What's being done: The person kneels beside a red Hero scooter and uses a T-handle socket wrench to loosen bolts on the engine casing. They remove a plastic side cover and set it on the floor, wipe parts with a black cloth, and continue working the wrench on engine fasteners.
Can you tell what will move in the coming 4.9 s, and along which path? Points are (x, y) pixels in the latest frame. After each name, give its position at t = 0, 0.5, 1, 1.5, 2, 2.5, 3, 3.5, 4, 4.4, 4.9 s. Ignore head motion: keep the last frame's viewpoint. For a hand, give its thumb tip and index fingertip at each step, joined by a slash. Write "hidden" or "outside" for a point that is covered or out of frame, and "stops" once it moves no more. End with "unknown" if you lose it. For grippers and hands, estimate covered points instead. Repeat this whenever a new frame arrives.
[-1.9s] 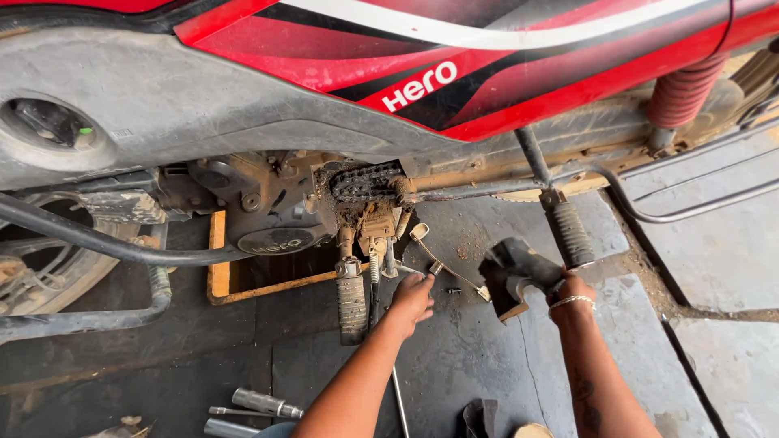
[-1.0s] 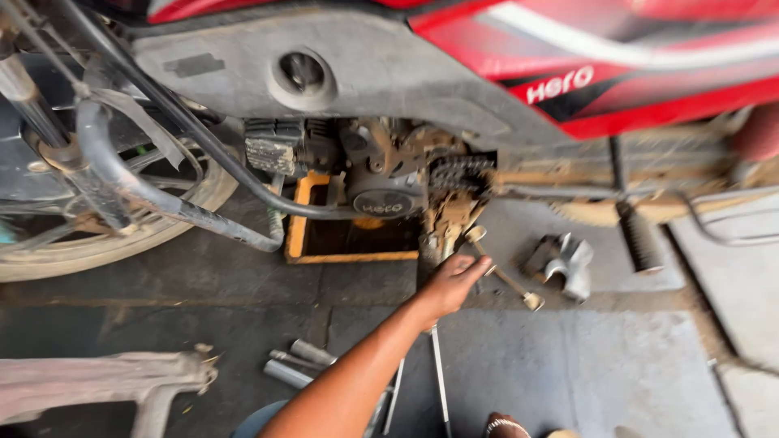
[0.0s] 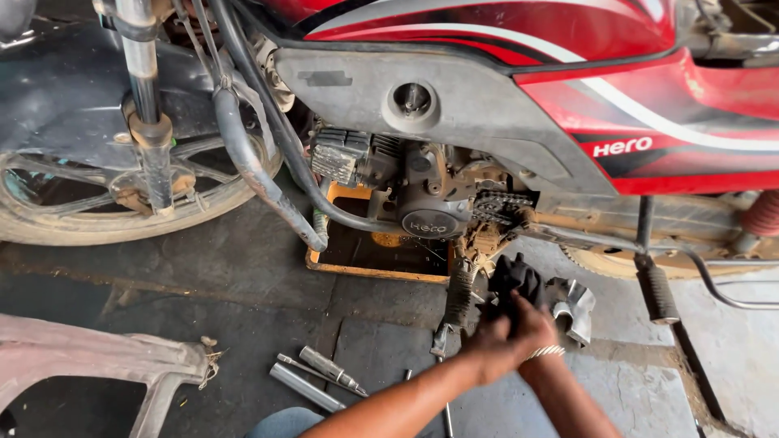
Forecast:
black cloth: (514, 290) (515, 284) (551, 276) (514, 312) outside outside stops
long T-handle socket wrench with dark grip: (447, 417) (447, 417) (447, 417) (447, 417) (447, 417) (447, 417) (447, 417) (480, 361) (491, 312) (479, 300) (475, 296)
left hand: (526, 308)/(530, 315) (528, 280)/(515, 295) (538, 285)/(531, 283) (493, 296)/(486, 286) (479, 295)/(464, 273) (444, 290)/(428, 283) (447, 310)/(436, 298) (481, 311)/(464, 293) (485, 259)/(448, 224) (486, 260)/(485, 266) (524, 373)/(470, 307)
right hand: (522, 293)/(516, 288) (530, 286)/(519, 283) (561, 277)/(553, 268) (504, 308)/(509, 294) (433, 437)/(444, 433) (455, 422)/(470, 419) (450, 420)/(464, 413) (503, 371)/(505, 369) (488, 336)/(488, 335) (478, 324)/(465, 326) (475, 391)/(483, 404)

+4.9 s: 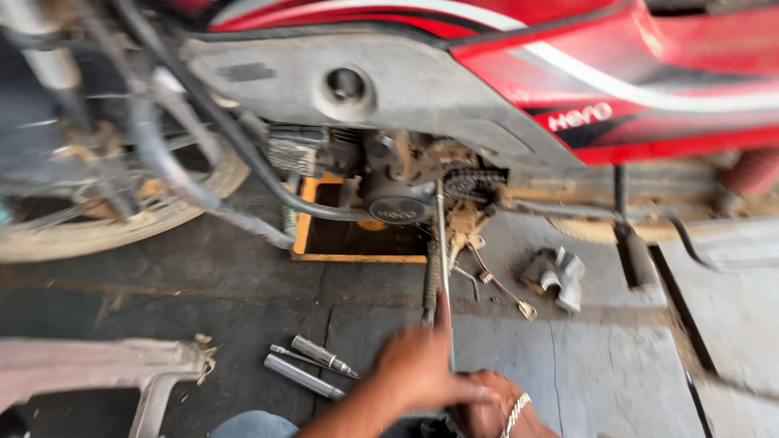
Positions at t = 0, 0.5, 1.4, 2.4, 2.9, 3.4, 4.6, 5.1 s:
long T-handle socket wrench with dark grip: (444, 286) (447, 305) (446, 303) (430, 297) (440, 304) (451, 298) (436, 292) (443, 299)
left hand: (486, 364)/(436, 299) (430, 421)/(424, 391) (454, 413)/(437, 400) unknown
right hand: (446, 383)/(457, 393) (457, 403)/(484, 417) (473, 402)/(483, 398) outside/(372, 424) (444, 298)/(446, 300) (445, 327)/(441, 323) (426, 358)/(418, 339) (424, 354)/(425, 342)

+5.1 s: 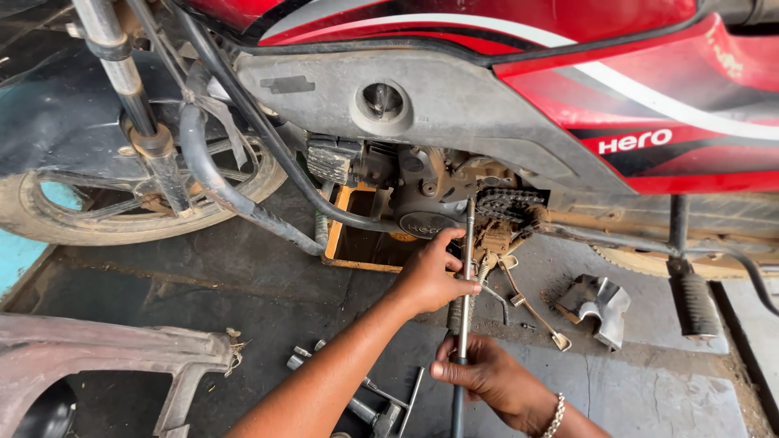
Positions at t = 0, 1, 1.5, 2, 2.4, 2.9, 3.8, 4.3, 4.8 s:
long T-handle socket wrench with dark grip: (465, 316) (455, 317) (444, 327) (403, 295) (400, 286) (409, 274) (419, 264) (418, 266) (400, 281)
left hand: (478, 289)/(462, 230) (473, 278)/(457, 231) (453, 272)/(447, 245) (409, 243)/(399, 217) (415, 304)/(392, 253) (388, 359)/(387, 359) (384, 368)/(375, 373) (405, 371)/(401, 366) (423, 370)/(440, 366)
right hand: (441, 371)/(444, 358) (438, 371)/(439, 361) (426, 397)/(428, 391) (390, 342)/(388, 348) (390, 327)/(382, 327) (407, 336)/(416, 351) (418, 346)/(428, 348) (419, 379)/(430, 364) (393, 297)/(381, 304)

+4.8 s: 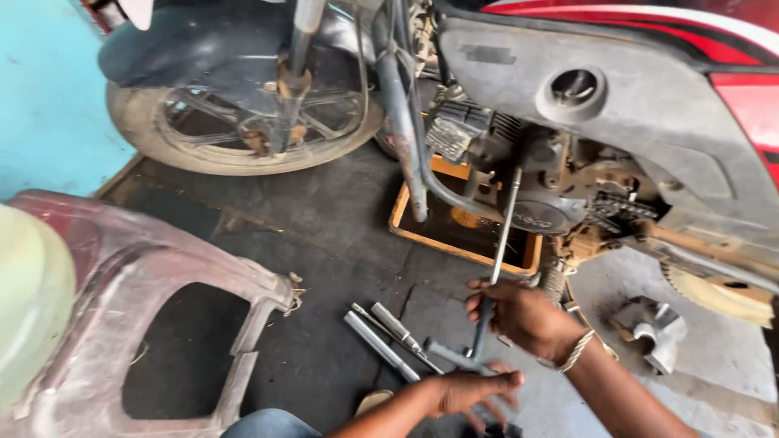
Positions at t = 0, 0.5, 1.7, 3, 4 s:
long T-handle socket wrench with dark grip: (495, 270) (486, 270) (494, 245) (489, 271) (498, 249)
left hand: (499, 358)/(501, 357) outside/(532, 432) (517, 331)/(502, 322) (498, 264)/(491, 243) (510, 405)/(499, 365)
right hand: (487, 284)/(470, 288) (482, 286)/(472, 280) (465, 293)/(464, 293) (465, 316)/(465, 313) (474, 281)/(477, 282)

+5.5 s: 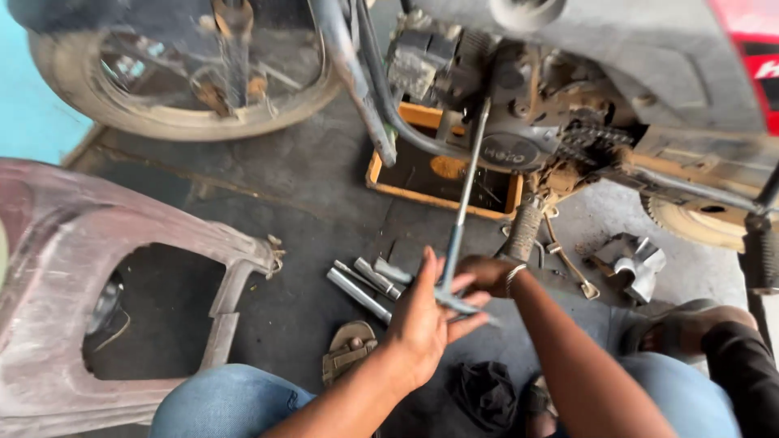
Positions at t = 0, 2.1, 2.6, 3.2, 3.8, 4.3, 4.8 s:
long T-handle socket wrench with dark grip: (464, 204) (483, 202) (504, 233) (497, 210) (499, 212) (488, 202) (484, 207)
thin steel T-wrench: (380, 290) outside hidden hidden hidden hidden hidden
left hand: (445, 265)/(431, 250) (461, 237)/(480, 251) (504, 261)/(496, 251) (512, 273)/(492, 282) (510, 273)/(491, 275) (422, 280)/(484, 307) (542, 383)/(509, 310)
right hand: (452, 268)/(445, 283) outside (450, 111)/(423, 73) (458, 109)/(437, 63) (468, 120)/(469, 113) (483, 245)/(460, 251) (470, 237)/(472, 250)

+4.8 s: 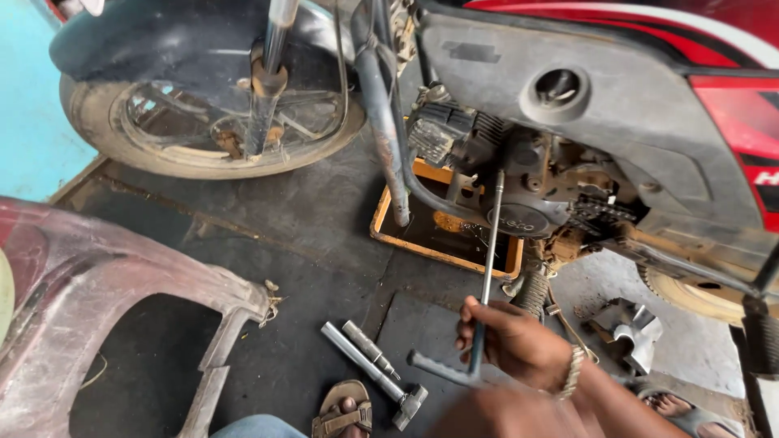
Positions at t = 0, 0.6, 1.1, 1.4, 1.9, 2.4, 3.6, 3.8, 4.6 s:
long T-handle socket wrench with dark grip: (487, 277) (478, 280) (479, 276) (486, 274) (467, 263) (478, 259) (490, 270) stops
left hand: outside/(517, 402) (526, 430)/(512, 330) (530, 431)/(545, 391) (485, 410)/(481, 323) (523, 424)/(521, 391) (490, 378)/(489, 330) (442, 378)/(436, 360) (491, 392)/(470, 381) (400, 270)/(387, 247)
right hand: (471, 307)/(472, 320) (468, 307)/(466, 319) (463, 316)/(461, 318) (471, 289)/(464, 298) (457, 299)/(448, 292) (460, 297)/(454, 291) (476, 282)/(480, 281) (474, 286)/(473, 285) (470, 286)/(466, 293)

